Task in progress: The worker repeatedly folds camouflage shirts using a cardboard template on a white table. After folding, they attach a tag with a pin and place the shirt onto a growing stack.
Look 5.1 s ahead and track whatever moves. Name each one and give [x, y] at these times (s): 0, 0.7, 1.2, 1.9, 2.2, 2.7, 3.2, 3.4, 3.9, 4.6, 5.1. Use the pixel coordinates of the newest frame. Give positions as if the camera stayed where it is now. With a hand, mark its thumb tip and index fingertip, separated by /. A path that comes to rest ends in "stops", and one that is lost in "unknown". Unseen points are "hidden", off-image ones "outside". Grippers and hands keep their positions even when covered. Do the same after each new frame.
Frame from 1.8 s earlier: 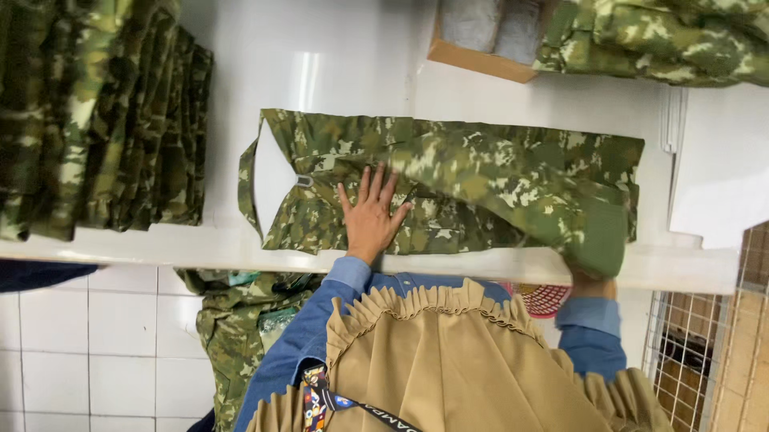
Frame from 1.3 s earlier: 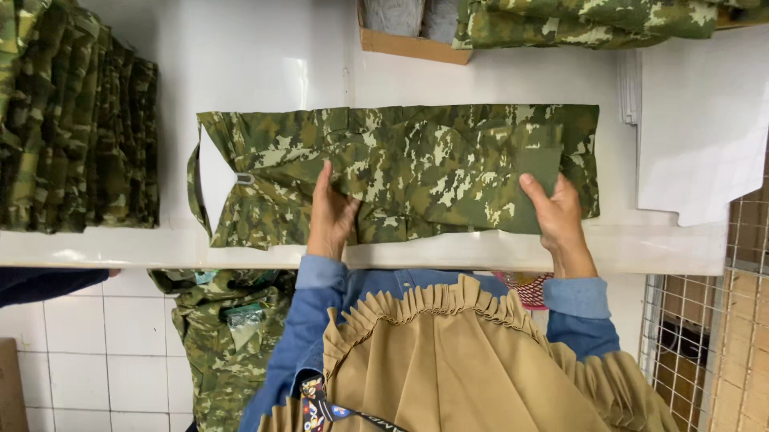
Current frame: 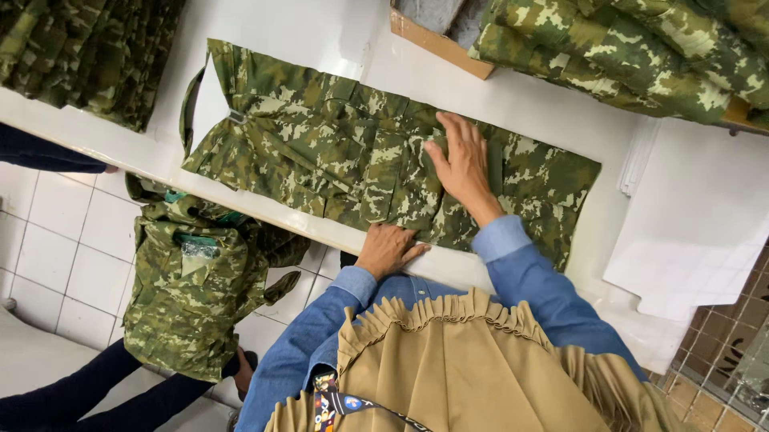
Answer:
camouflage shirt with white cardboard insert: [390, 166] [384, 165] [374, 161] [372, 162] [373, 158] [377, 159] [376, 161] [375, 160] [384, 160] [397, 169] [381, 157]
left hand: [427, 255]/[412, 245] [344, 192]/[340, 182] [337, 193]/[336, 184] [340, 175]/[342, 173] [341, 175]/[339, 170] [343, 171]/[341, 163] [340, 170]/[341, 176] [343, 178]/[340, 180] [363, 175]/[367, 148] [379, 194]/[368, 152] [374, 196]/[355, 139]
right hand: [427, 149]/[437, 123] [409, 160]/[414, 140] [363, 145]/[355, 131] [361, 143]/[350, 141] [354, 136]/[358, 144] [357, 166]/[356, 135] [356, 171]/[356, 139] [351, 151]/[361, 140] [369, 143]/[364, 120] [538, 206]/[595, 204] [552, 229]/[570, 231]

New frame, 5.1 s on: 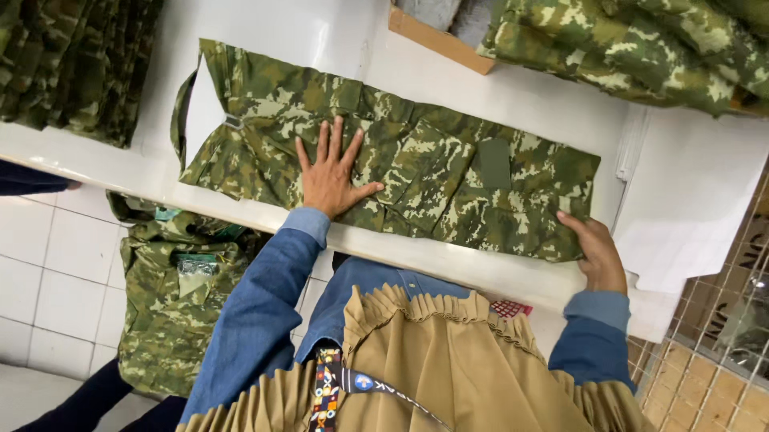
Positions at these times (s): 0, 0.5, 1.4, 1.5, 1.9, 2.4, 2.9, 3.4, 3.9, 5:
camouflage shirt with white cardboard insert: [390, 158] [243, 114] [302, 117] [312, 121] [315, 116] [359, 170] [355, 156] [368, 150] [373, 150] [380, 152]
left hand: [386, 198]/[364, 141] [318, 171]/[298, 128] [298, 203]/[295, 176] [292, 222]/[293, 197] [303, 216]/[299, 221] [323, 246]/[310, 239] [281, 135]/[280, 136] [303, 122]/[312, 131] [324, 148]/[304, 135] [355, 138]/[334, 124]
right hand: [561, 223]/[575, 224] [91, 55]/[143, 70] [394, 118]/[407, 137] [404, 127]/[416, 146] [417, 157]/[418, 163] [444, 201]/[452, 198] [360, 64]/[369, 72] [390, 77]/[398, 44] [353, 111]/[359, 71] [363, 133]/[372, 92]

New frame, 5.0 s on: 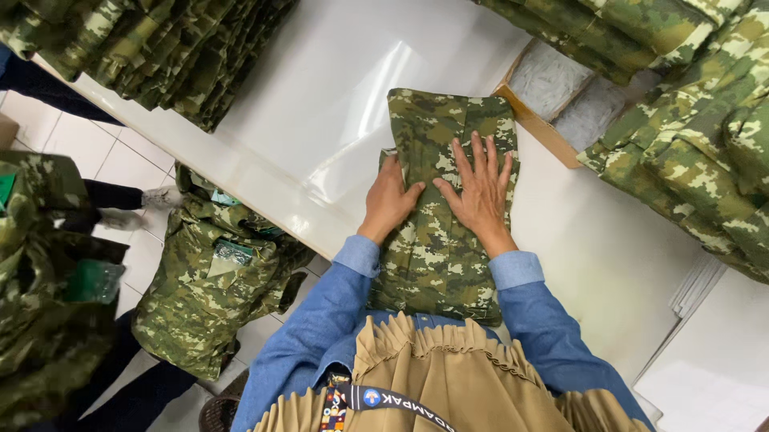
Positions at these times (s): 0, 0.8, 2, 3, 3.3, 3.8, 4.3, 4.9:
camouflage shirt with white cardboard insert: [445, 206] [450, 214] [454, 224] [442, 233] [444, 240] [443, 241] [439, 235] [434, 236]
left hand: [424, 186]/[406, 165] [436, 194]/[435, 178] [428, 170]/[418, 172] [412, 168]/[399, 178] [394, 158]/[392, 171] [415, 167]/[412, 165] [397, 166]/[391, 172] [390, 159]/[386, 163]
right hand: [433, 184]/[454, 146] [427, 190]/[434, 125] [468, 194]/[499, 185] [414, 173]/[426, 170] [413, 171]/[423, 173] [415, 171]/[427, 176] [400, 166]/[411, 172] [522, 75]/[531, 67]

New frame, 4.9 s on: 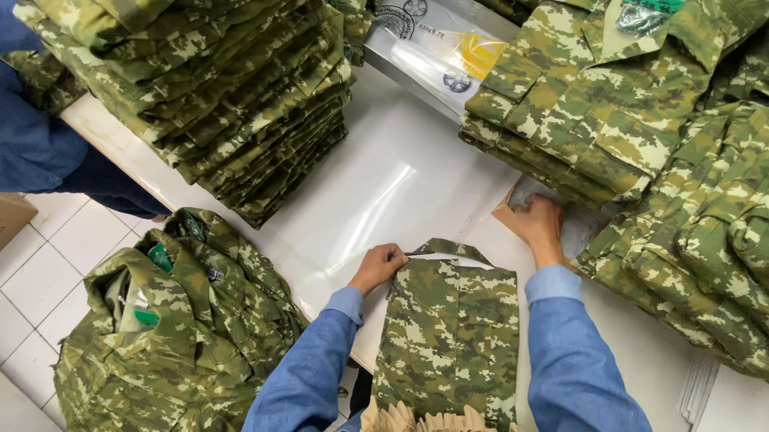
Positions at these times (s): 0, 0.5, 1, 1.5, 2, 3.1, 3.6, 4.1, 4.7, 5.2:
camouflage shirt with white cardboard insert: [449, 336] [447, 333] [444, 325] [443, 337] [443, 326] [447, 330] [446, 329] [440, 329] [439, 328] [433, 336]
small clear plastic clip: hidden hidden [402, 249] [403, 263] [405, 253] [406, 257] [396, 261] [386, 265] stops
left hand: [410, 263]/[406, 266] [407, 264]/[403, 267] [406, 260]/[404, 264] [407, 266]/[403, 269] [407, 262]/[407, 262] [407, 260]/[404, 263] [436, 266]/[436, 257] [449, 279]/[437, 265] [460, 278]/[450, 270] [470, 281]/[455, 266]
right hand: [516, 205]/[522, 200] [533, 207]/[531, 205] [410, 257]/[404, 256] [411, 254]/[405, 256] [409, 247]/[407, 249] [413, 265]/[409, 262] [485, 272]/[487, 267] [481, 273]/[480, 267] [479, 272]/[479, 272] [476, 275]/[477, 274]

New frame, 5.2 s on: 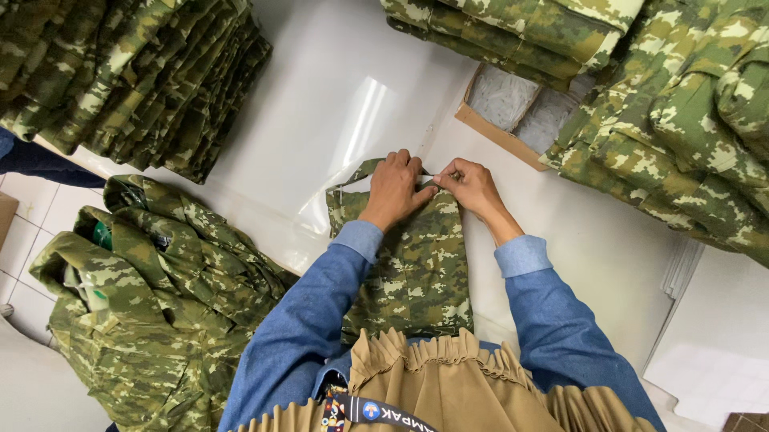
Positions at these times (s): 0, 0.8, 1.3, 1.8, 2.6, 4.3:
camouflage shirt with white cardboard insert: [402, 258] [378, 247] [372, 215] [378, 213] [381, 214] [334, 197]
left hand: [433, 195]/[415, 182] [410, 190]/[400, 171] [405, 151]/[405, 163] [411, 151]/[411, 152] [414, 148]/[412, 146] [310, 296]/[330, 285]
right hand: [440, 187]/[442, 185] [482, 97]/[488, 99] [506, 85]/[513, 86] [426, 146]/[426, 143] [418, 147]/[419, 143] [330, 270]/[325, 232]

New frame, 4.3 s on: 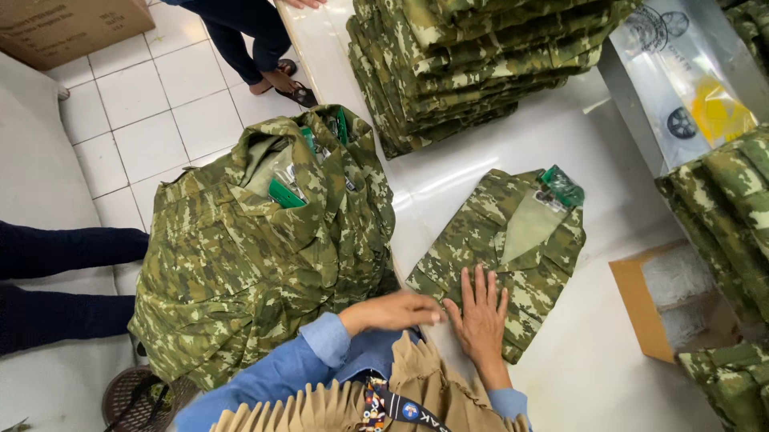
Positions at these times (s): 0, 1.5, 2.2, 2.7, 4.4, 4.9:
camouflage shirt with white cardboard insert: [502, 258] [513, 277] [513, 270] [510, 275] [503, 281] [484, 303]
left hand: [439, 321]/[448, 321] [516, 241]/[516, 209] [559, 226]/[576, 204] [548, 226]/[552, 221] [451, 272]/[443, 268] [443, 298]/[419, 280]
right hand: [450, 307]/[467, 275] [566, 295]/[616, 293] [545, 259]/[593, 255] [527, 285]/[570, 283] [432, 310]/[435, 309] unknown

